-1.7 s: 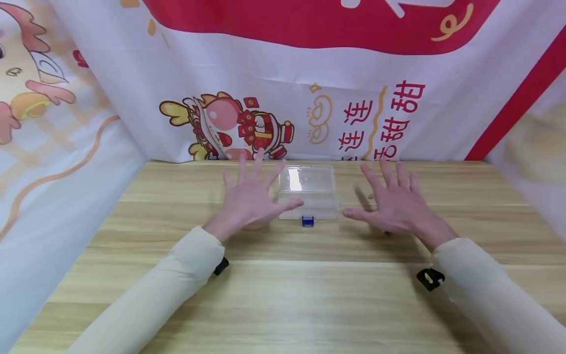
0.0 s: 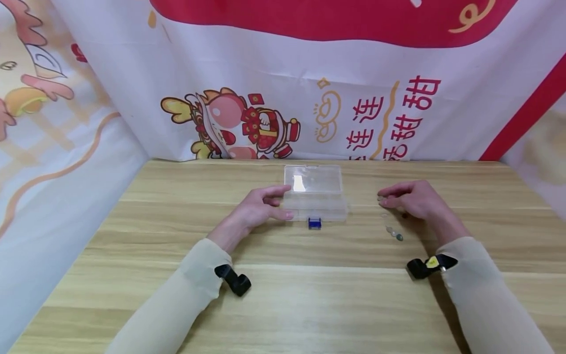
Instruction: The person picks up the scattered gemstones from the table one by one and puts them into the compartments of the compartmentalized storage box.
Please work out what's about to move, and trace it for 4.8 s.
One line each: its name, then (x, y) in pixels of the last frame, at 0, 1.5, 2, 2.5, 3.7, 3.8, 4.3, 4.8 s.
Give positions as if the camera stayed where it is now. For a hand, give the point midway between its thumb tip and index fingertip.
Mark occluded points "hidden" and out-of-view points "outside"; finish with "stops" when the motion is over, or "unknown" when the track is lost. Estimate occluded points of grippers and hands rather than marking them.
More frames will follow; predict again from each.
pale translucent gemstone: (380, 199) (380, 193) (372, 188) (358, 190) (341, 198) stops
right hand: (374, 196) (373, 190) (366, 188) (353, 190) (337, 197) stops

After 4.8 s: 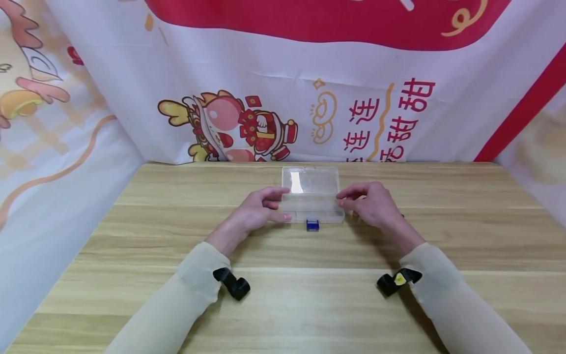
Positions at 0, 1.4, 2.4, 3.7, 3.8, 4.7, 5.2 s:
dark red-brown gemstone: hidden hidden hidden (401, 216) (401, 216) (392, 202) (372, 195)
right hand: (333, 200) (334, 200) (353, 191) (394, 215) (393, 215) (384, 203) (364, 197)

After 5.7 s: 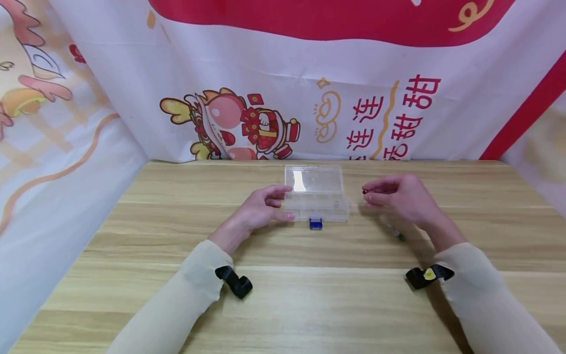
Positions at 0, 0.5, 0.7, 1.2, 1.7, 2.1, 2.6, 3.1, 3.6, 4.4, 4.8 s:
dark red-brown gemstone: (365, 192) (348, 190) (340, 190) (328, 194) (327, 197) (326, 198) (326, 198) (326, 199) (326, 198) (326, 199) (323, 206)
right hand: (359, 194) (343, 192) (335, 192) (324, 196) (322, 198) stops

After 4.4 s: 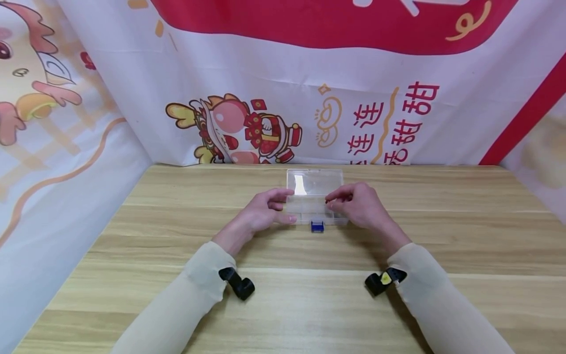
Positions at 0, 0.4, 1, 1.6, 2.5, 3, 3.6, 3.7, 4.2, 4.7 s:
clear yellowish gemstone: hidden hidden hidden (386, 220) (386, 220) (385, 220) (378, 205) (374, 204) (354, 193) (341, 189)
right hand: (324, 203) (323, 203) (336, 195) (376, 206) (378, 218) (378, 219) (373, 207) (368, 206) (349, 194) (337, 188)

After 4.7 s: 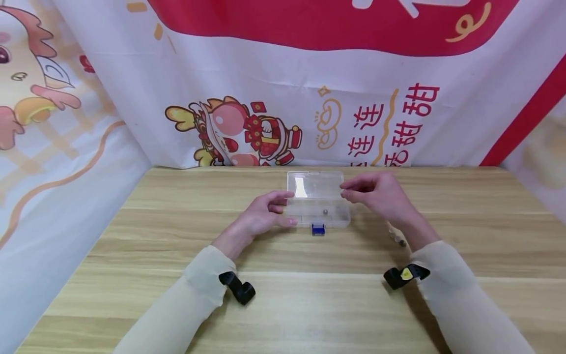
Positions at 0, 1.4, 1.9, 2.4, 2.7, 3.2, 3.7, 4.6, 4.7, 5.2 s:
clear yellowish gemstone: (341, 191) (318, 200) (317, 203) (317, 203) (316, 202) (316, 202) (316, 203) hidden hidden hidden
right hand: (338, 191) (315, 200) (314, 202) (313, 202) (313, 203) (313, 203) (313, 203) (314, 203) (315, 200) (335, 199)

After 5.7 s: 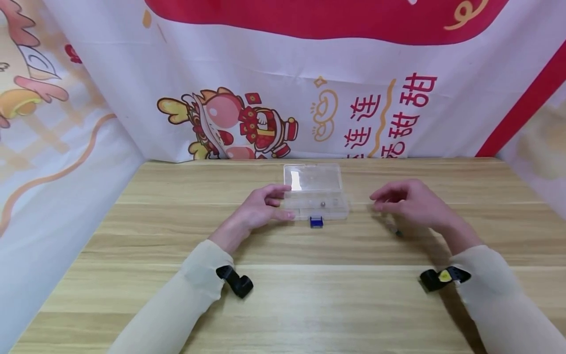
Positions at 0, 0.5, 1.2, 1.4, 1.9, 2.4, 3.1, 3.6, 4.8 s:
pale blue-green gemstone: (388, 225) (388, 225) (388, 224) (386, 222) (375, 210) (357, 202) (328, 193) (312, 188) (297, 195)
right hand: (368, 204) (380, 217) (379, 222) (379, 220) (371, 210) (354, 202) (324, 192) (309, 188) (294, 195)

